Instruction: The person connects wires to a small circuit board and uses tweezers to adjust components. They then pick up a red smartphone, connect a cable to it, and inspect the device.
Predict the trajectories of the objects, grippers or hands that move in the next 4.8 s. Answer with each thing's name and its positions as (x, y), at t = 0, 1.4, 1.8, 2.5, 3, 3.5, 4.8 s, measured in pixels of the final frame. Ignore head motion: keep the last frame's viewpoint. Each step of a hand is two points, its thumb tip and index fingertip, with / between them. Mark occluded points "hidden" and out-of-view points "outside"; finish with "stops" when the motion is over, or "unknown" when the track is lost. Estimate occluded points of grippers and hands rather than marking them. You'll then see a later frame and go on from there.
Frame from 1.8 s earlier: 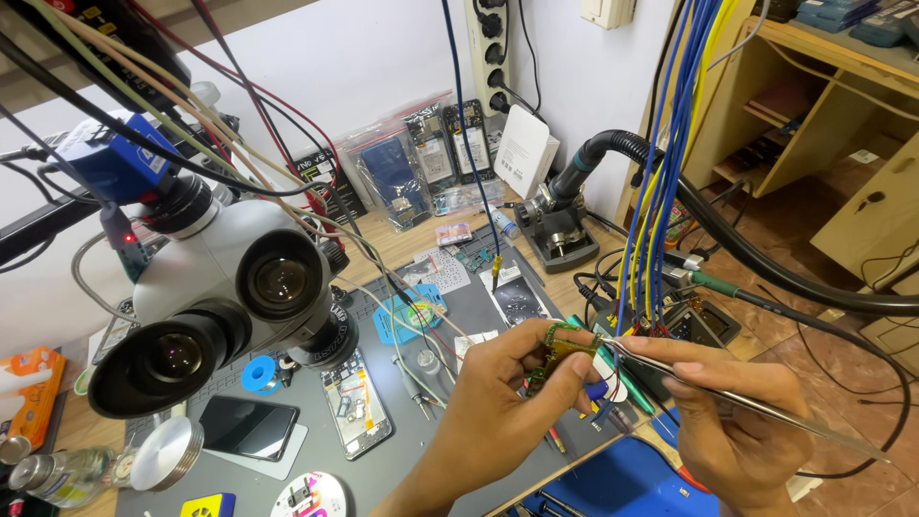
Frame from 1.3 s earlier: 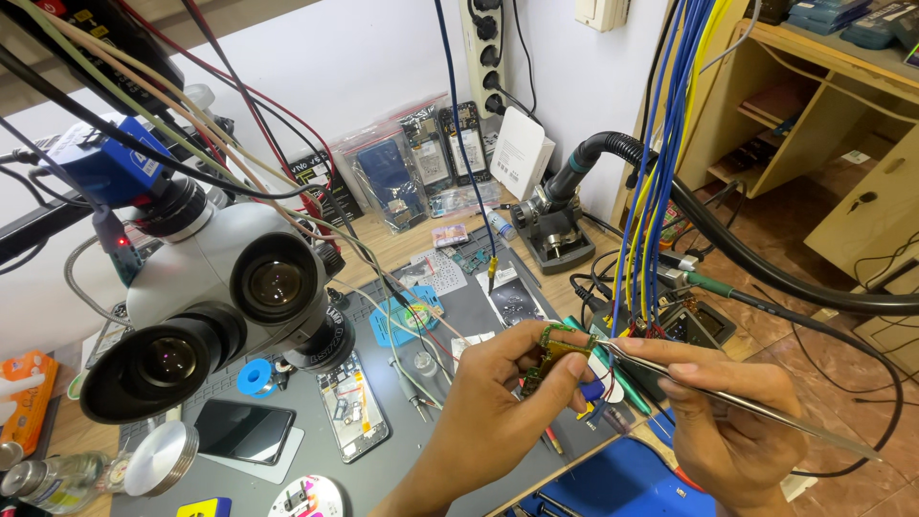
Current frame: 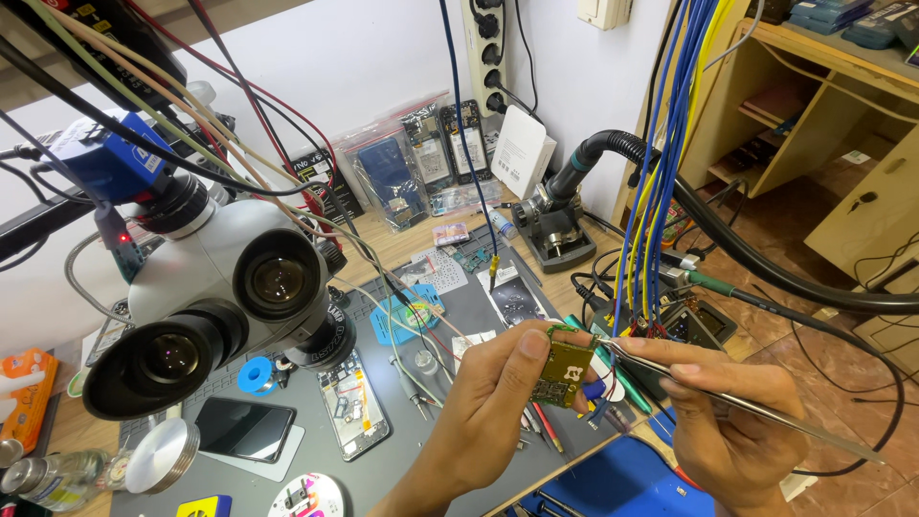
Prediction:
small green circuit board: (563, 368) (559, 343) (577, 367) (497, 474) outside (347, 404) (350, 409)
metal tweezers: (744, 402) hidden (650, 415) (660, 441) (465, 506) (412, 472) (450, 443)
round white circuit board holder with colorful print: (307, 501) (307, 501) (307, 501) (307, 501) (307, 501) (307, 501) outside
left hand: (537, 337)/(591, 347) (562, 355)/(588, 338) (567, 383)/(580, 363) (501, 494)/(503, 478) outside (338, 413)/(339, 410) outside/(266, 490)
right hand: (675, 377)/(681, 374) (607, 378)/(587, 352) (585, 387)/(583, 380) (603, 420)/(597, 386) outside/(460, 516) (403, 488)/(406, 471) (468, 421)/(471, 404)

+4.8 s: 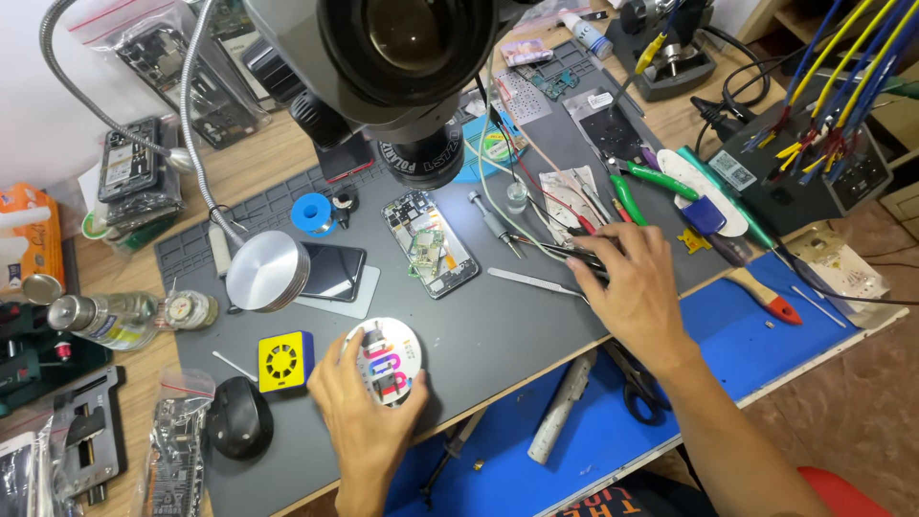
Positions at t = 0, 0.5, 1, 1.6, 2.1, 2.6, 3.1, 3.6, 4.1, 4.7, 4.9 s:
round white circuit board holder with colorful print: (383, 359) (350, 360) (342, 374) stops
red smartphone: outside outside outside outside outside (197, 482) (289, 470) (363, 457) (390, 430) (413, 407) (419, 395)
left hand: (416, 377)/(356, 333) (391, 374)/(331, 346) (338, 424)/(302, 397) outside outside (136, 503)/(221, 454) (264, 485)/(312, 437) (349, 495)/(354, 408) (389, 479)/(374, 385) (443, 449)/(368, 358) (451, 436)/(379, 351)
right hand: (572, 265)/(574, 247) (574, 250)/(581, 237) (375, 377)/(373, 381) (219, 507)/(209, 505) outside outside/(258, 504) (316, 493)/(311, 469) (377, 436)/(366, 406) (398, 427)/(382, 383) (444, 391)/(424, 365) (450, 379)/(428, 355)

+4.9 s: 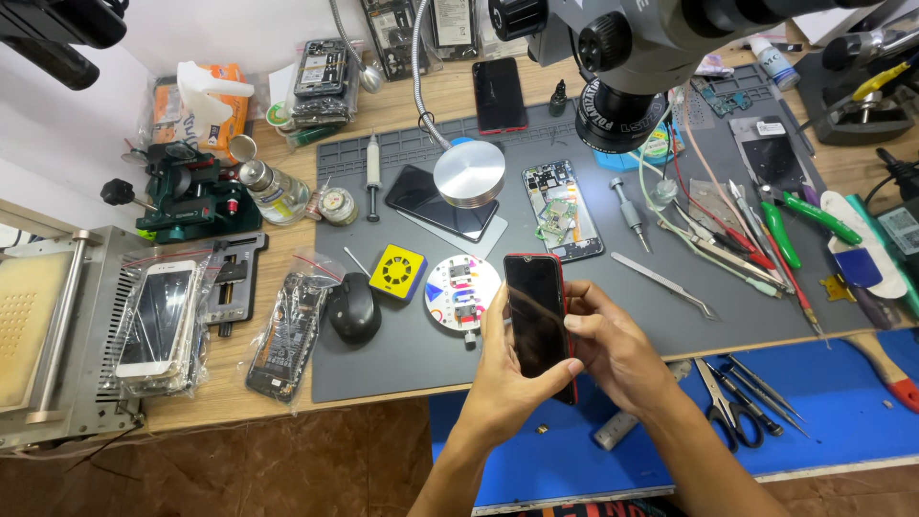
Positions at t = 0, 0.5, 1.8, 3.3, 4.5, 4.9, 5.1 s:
red smartphone: (538, 327) (576, 297) (598, 331) (595, 290) (613, 290) (619, 302) (608, 299)
left hand: (577, 362)/(518, 275) (546, 324)/(531, 268) (560, 266)/(570, 252) (547, 290)/(524, 245) (559, 282)/(590, 250) (559, 300)/(588, 267) (547, 292)/(594, 267)
right hand: (572, 323)/(550, 298) (577, 322)/(589, 260) (611, 333)/(566, 346) (634, 271)/(573, 297) (817, 284)/(803, 265) (811, 268)/(799, 257) (785, 295)/(786, 288)

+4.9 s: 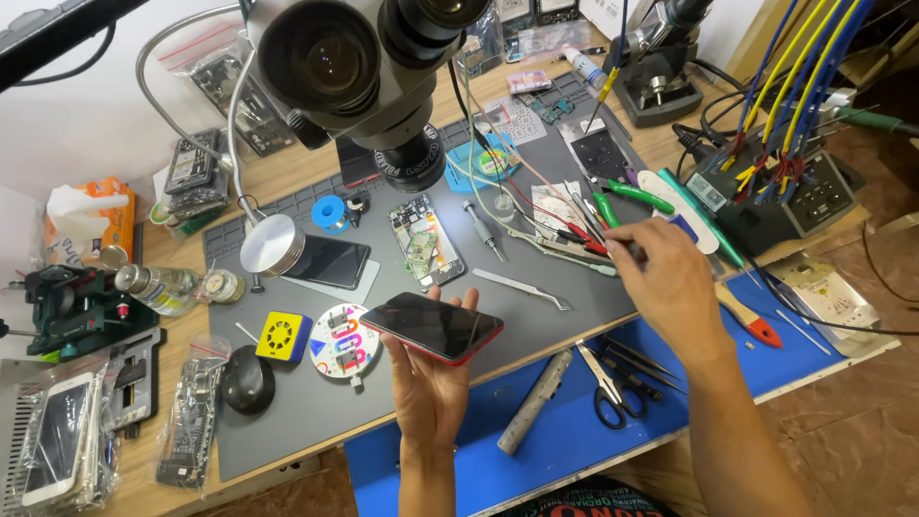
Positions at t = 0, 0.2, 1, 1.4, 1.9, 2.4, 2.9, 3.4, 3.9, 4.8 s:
red smartphone: (432, 326) (435, 323) (426, 319) (415, 320) (421, 322) (416, 325) (412, 331) (449, 317) (467, 330) (473, 315)
pale green charging cable: (514, 233) (514, 233) (510, 235) (504, 241) (505, 234) (551, 215) (549, 219) (566, 224) (566, 210) (564, 203)
left hand: (383, 336)/(429, 295) (385, 329)/(441, 291) (378, 325)/(437, 290) (371, 330)/(423, 291) (383, 336)/(418, 290) (379, 345)/(407, 286) (396, 364)/(398, 290) (451, 351)/(419, 282) (475, 370)/(438, 287) (378, 314)/(447, 270)
right hand: (614, 250)/(607, 242) (614, 276)/(618, 268) (599, 284)/(601, 268) (601, 290)/(591, 290) (597, 282)/(597, 271) (506, 351)/(498, 335) (507, 347)/(499, 329) (537, 315)/(524, 291) (557, 318)/(547, 295) (564, 298)/(563, 284)

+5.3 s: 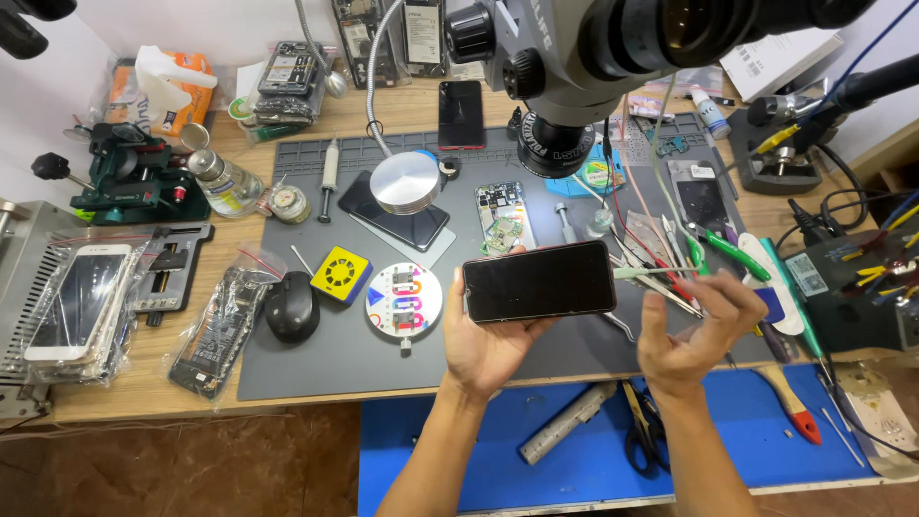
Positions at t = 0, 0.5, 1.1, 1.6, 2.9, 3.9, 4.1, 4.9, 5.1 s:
red smartphone: (538, 281) (526, 283) (530, 286) (530, 293) (538, 297) (578, 306) (547, 290) (477, 257) (478, 264)
pale green charging cable: (681, 223) (643, 216) (656, 218) (653, 226) (670, 233) (717, 285) (688, 286) (647, 259) (646, 266)
left hand: (457, 271)/(520, 247) (445, 278)/(501, 255) (450, 278)/(505, 259) (451, 280)/(506, 259) (457, 280)/(501, 265) (531, 298)/(542, 293) (503, 290)/(523, 268) (429, 257)/(448, 228) (428, 262)/(445, 237)
right hand: (649, 290)/(678, 279) (597, 301)/(608, 300) (644, 279)/(636, 276) (620, 283)/(610, 295) (598, 308)/(594, 300) (580, 387)/(576, 366) (547, 374)/(554, 349) (488, 325)/(493, 315) (493, 331)/(498, 326)

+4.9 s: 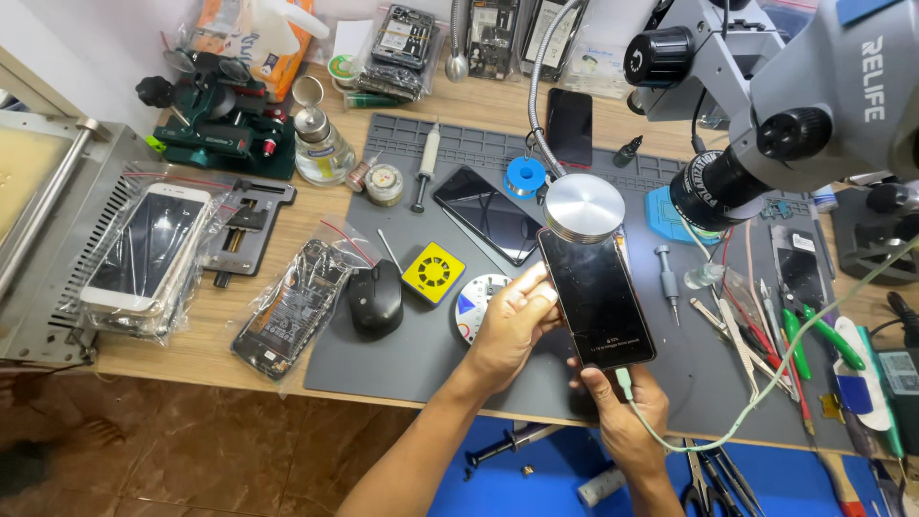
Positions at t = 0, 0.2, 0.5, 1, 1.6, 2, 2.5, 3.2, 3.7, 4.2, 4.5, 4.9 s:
red smartphone: (597, 294) (594, 302) (588, 308) (589, 309) (589, 309) (587, 305) (563, 292) (560, 288) (526, 320) (491, 369) (495, 363) (502, 361)
pale green charging cable: (797, 342) (787, 348) (788, 363) (784, 381) (791, 393) (799, 388) (759, 348) (744, 319) (793, 328) (780, 355) stops
left hand: (557, 287)/(577, 259) (552, 292)/(573, 268) (549, 304)/(560, 277) (549, 318)/(554, 283) (553, 319)/(555, 280) (549, 317)/(551, 280) (539, 306)/(529, 268) (534, 304)/(525, 268) (505, 289)/(532, 261) (466, 332)/(517, 284) (468, 336)/(483, 315) (515, 387)/(487, 296)
right hand: (588, 366)/(589, 353) (588, 371)/(589, 366) (589, 378)/(589, 376) (585, 373)/(592, 366) (590, 373)/(594, 368) (583, 372)/(588, 369) (601, 401)/(584, 380) (610, 360)/(625, 351) (668, 390)/(681, 366) (500, 464)/(525, 405) (511, 442)/(520, 386) (520, 437)/(527, 378)

